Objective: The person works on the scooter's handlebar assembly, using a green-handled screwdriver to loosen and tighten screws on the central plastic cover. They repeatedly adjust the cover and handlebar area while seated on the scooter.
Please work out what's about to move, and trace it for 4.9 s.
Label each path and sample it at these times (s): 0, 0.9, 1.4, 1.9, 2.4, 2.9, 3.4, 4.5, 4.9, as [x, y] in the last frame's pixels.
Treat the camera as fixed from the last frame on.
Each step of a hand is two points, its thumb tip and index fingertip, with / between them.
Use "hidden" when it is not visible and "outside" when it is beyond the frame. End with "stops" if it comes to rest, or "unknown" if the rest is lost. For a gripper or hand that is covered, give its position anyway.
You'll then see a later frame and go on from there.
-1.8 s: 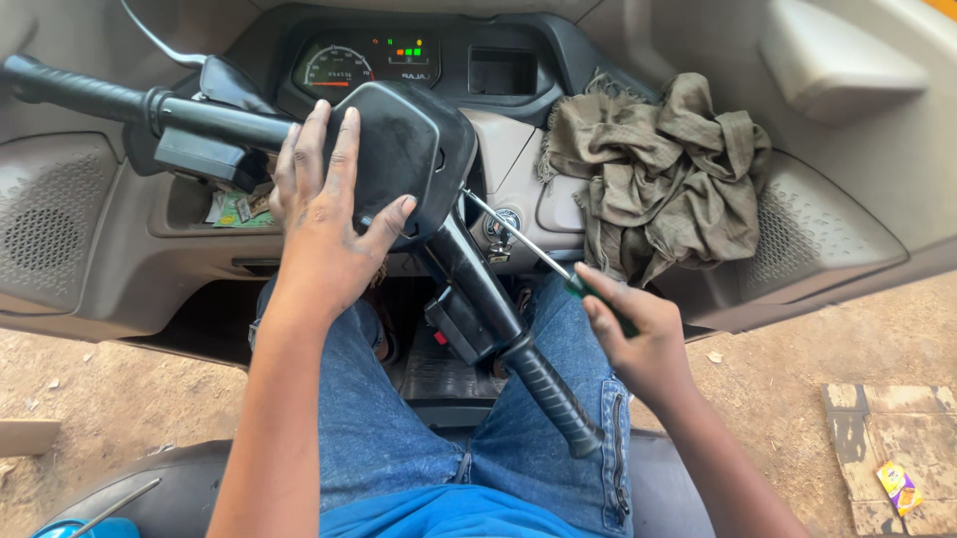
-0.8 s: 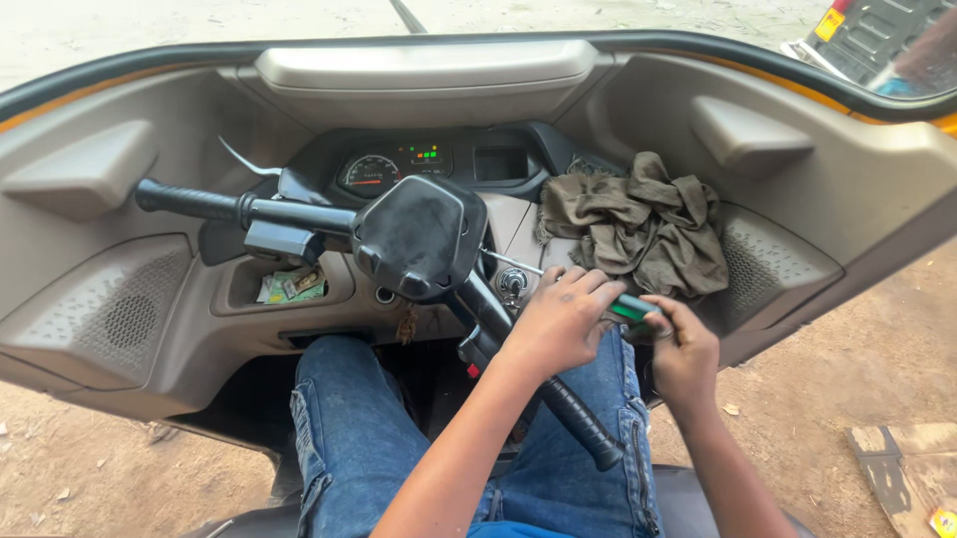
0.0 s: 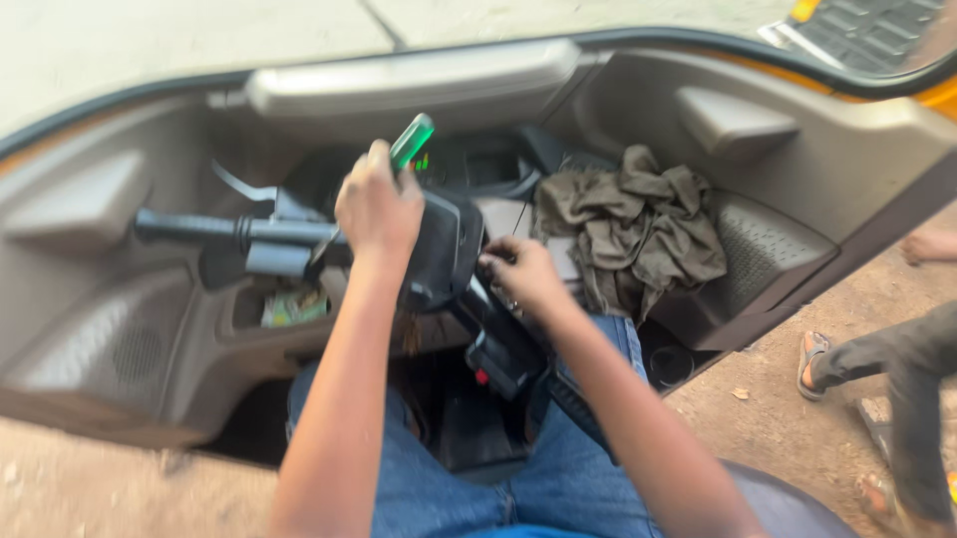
green-handled screwdriver: [374, 187] [364, 189] [366, 191] [369, 184] [373, 182] [387, 174] stops
black handlebar with central plastic cover: [419, 251] [410, 250] [415, 250] [414, 246] [413, 243] [423, 229] stops
right hand: [486, 262]/[485, 258] [475, 249]/[472, 256] [481, 257]/[478, 246] [485, 257]/[479, 244] [485, 242]/[481, 238] [487, 241]/[485, 235] [498, 236]/[496, 240] [490, 237]/[487, 238] [501, 238]/[498, 240]

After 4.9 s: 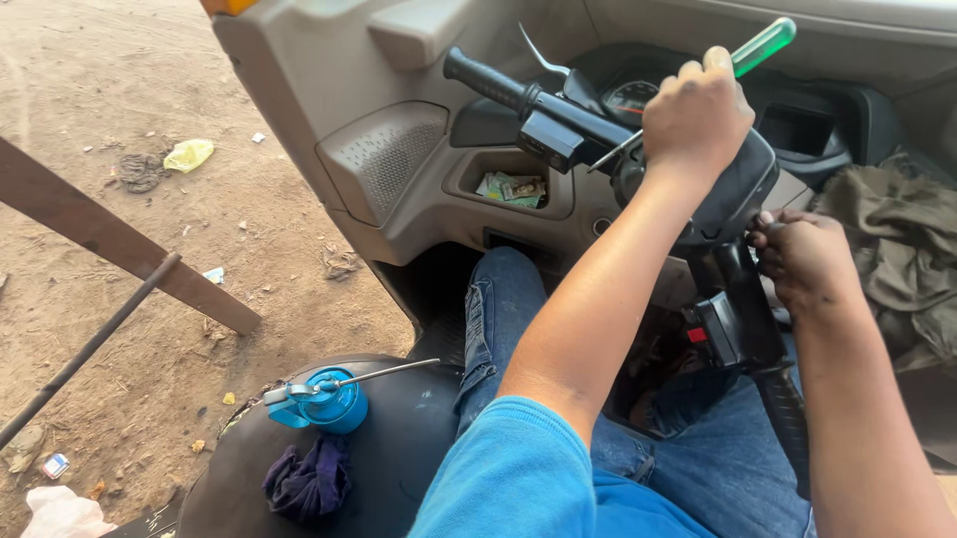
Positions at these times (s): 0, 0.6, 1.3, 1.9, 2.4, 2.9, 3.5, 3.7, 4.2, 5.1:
green-handled screwdriver: [692, 96] [694, 99] [801, 120] [834, 279] [831, 290] [836, 321] [825, 321] stops
small metal screw: hidden hidden hidden hidden hidden [755, 221] [756, 223] [751, 222] [757, 223] [731, 230]
left hand: [724, 81]/[714, 80] [730, 82]/[722, 76] [785, 116]/[821, 53] [750, 104]/[750, 101] [751, 102]/[748, 100] [750, 102]/[746, 103] [745, 102]/[744, 102] [745, 102]/[744, 101] [745, 101]/[744, 100] [875, 363]/[897, 331]
right hand: [764, 222]/[758, 223] [819, 198]/[810, 208] [837, 180]/[847, 149] [846, 310]/[838, 312] [845, 331]/[860, 303] [866, 364]/[874, 336] [852, 368]/[861, 341] [851, 372]/[858, 344] [861, 371]/[868, 342] [901, 342]/[859, 356]

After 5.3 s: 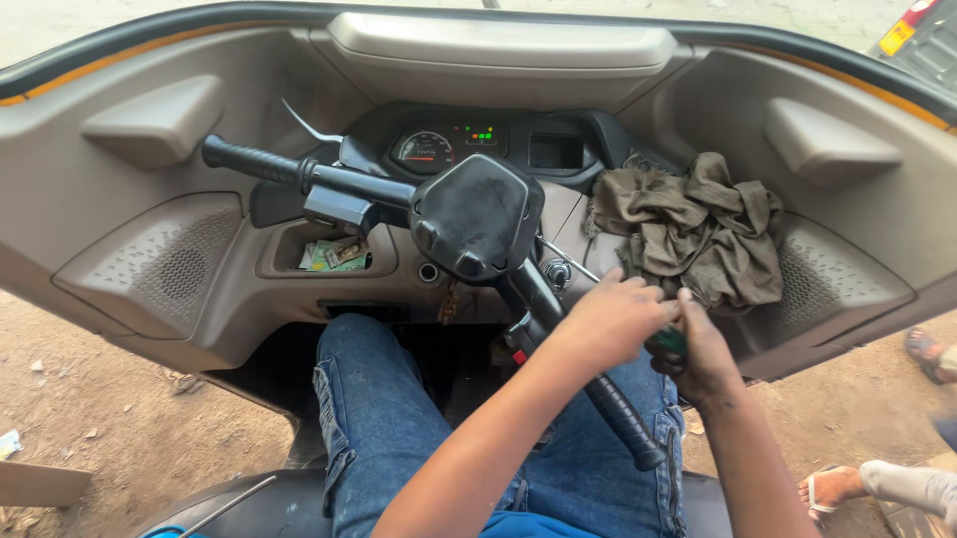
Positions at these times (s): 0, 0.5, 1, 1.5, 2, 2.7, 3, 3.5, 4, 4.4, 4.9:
green-handled screwdriver: [616, 296] [629, 282] [632, 288] [636, 286] [633, 287] [631, 288] [631, 285] [635, 289] stops
left hand: [647, 336]/[673, 315] [643, 320]/[667, 297] [643, 309]/[660, 297] [640, 305]/[661, 284] [638, 306]/[661, 284] [639, 304]/[652, 294] [639, 303]/[655, 288] [646, 306]/[657, 298] [642, 309]/[656, 302] [645, 309]/[662, 292] [644, 308]/[659, 295]
right hand: [686, 293]/[662, 314] [702, 314]/[685, 325] [719, 314]/[697, 334] [716, 310]/[704, 312] [709, 312]/[701, 310] [710, 320]/[694, 326] [693, 329]/[702, 307] [719, 322]/[707, 335] [713, 319]/[702, 326] [726, 315]/[699, 323] [716, 325]/[710, 320]

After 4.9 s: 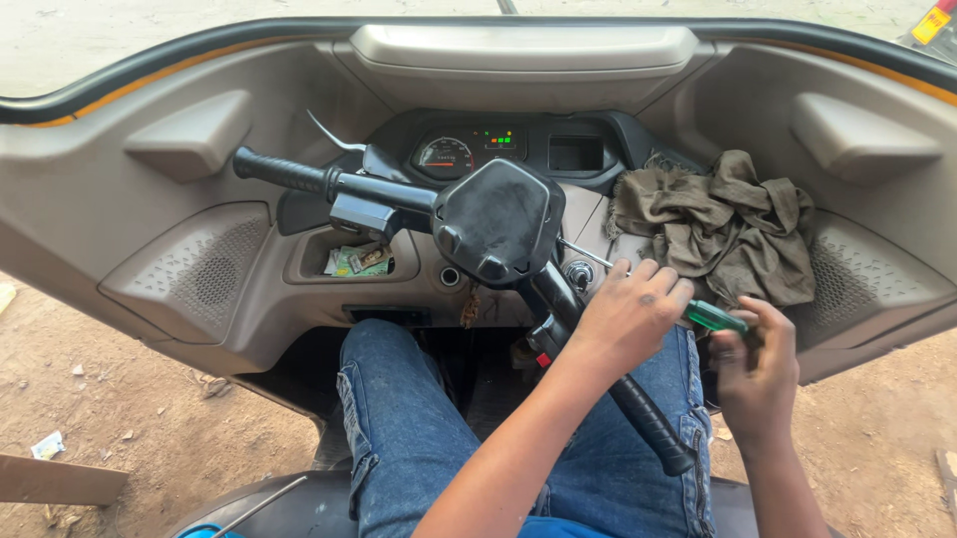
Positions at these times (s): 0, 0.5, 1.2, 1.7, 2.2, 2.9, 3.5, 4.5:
green-handled screwdriver: [655, 290] [651, 290] [643, 289] [650, 298] [635, 289] [634, 306] [629, 288] [636, 278]
left hand: [661, 307]/[677, 294] [660, 308]/[672, 298] [651, 308]/[665, 299] [654, 309]/[664, 304] [651, 311]/[657, 308] [509, 190]/[471, 149] [507, 192]/[476, 157] [501, 196]/[475, 157]
right hand: [736, 325]/[730, 320] [729, 323]/[723, 321] [721, 310]/[702, 320] [710, 313]/[697, 314] [683, 311]/[672, 312] [653, 326]/[652, 330] [639, 312]/[650, 292] [659, 300]/[642, 285]

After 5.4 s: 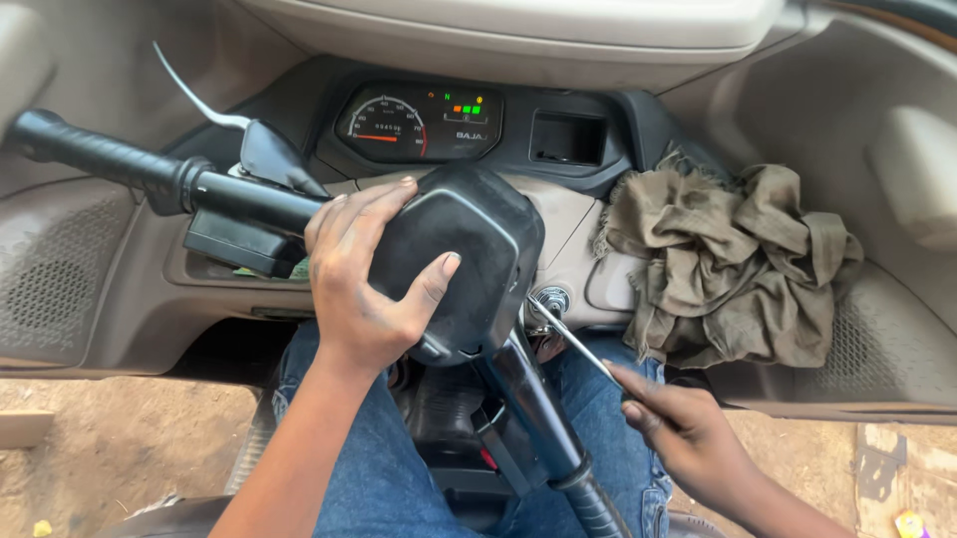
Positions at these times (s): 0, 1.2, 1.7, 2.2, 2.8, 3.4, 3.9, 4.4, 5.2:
green-handled screwdriver: [604, 369] outside [761, 478] [848, 276] [788, 157] outside [754, 241] [759, 221] [303, 486]
black handlebar with central plastic cover: [452, 262] [510, 277] [508, 299] [543, 278] [525, 274] [517, 293] [516, 278] [517, 275] [526, 282]
left hand: [452, 262]/[411, 194] [421, 177]/[386, 181] [378, 268]/[364, 272] [442, 324]/[403, 349] [440, 371]/[430, 396] [413, 391]/[402, 393] [412, 381]/[407, 391] [404, 382]/[400, 371] [301, 430]/[345, 456]
right hand: [623, 416]/[606, 371] outside [773, 509]/[788, 506] [885, 292]/[902, 284] [836, 167]/[845, 137] outside [820, 271]/[785, 220] [822, 264]/[791, 211] outside/[327, 504]

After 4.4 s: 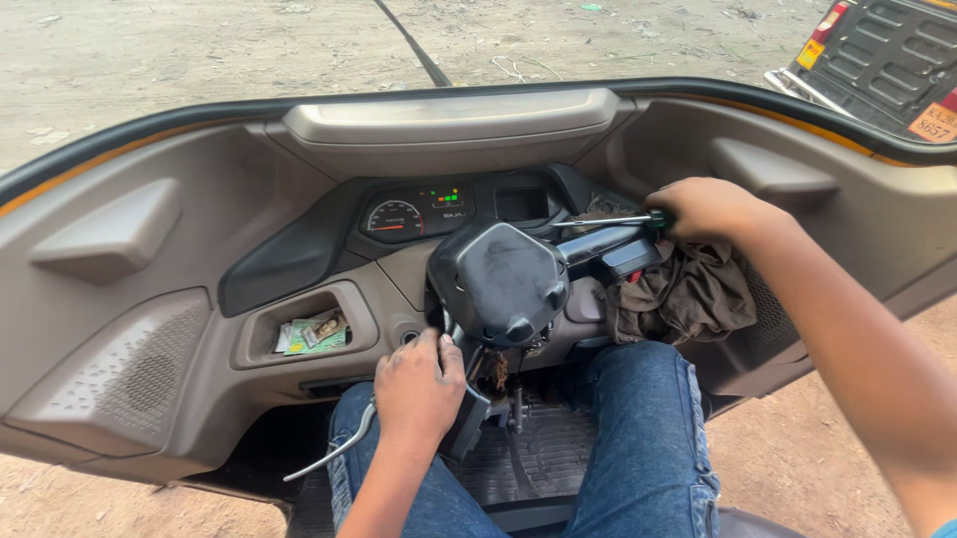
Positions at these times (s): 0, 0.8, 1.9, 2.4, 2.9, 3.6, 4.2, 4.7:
green-handled screwdriver: [634, 220] [398, 396] [370, 414] [369, 406] [367, 409] [367, 411] [370, 414] [373, 405]
small metal screw: hidden hidden hidden hidden hidden hidden [516, 204] [394, 359]
left hand: [444, 341]/[438, 345] [391, 362]/[418, 381] [367, 408]/[394, 423] [363, 392]/[389, 409] [359, 389]/[386, 408] [356, 389]/[384, 406] [367, 378]/[386, 397] [380, 354]/[402, 353]
right hand: [674, 233]/[649, 210] [429, 456]/[415, 402] [521, 227]/[517, 224] [523, 227]/[521, 219] [523, 229]/[522, 221] [525, 225]/[510, 224] [522, 210]/[517, 195] [403, 370]/[392, 351]

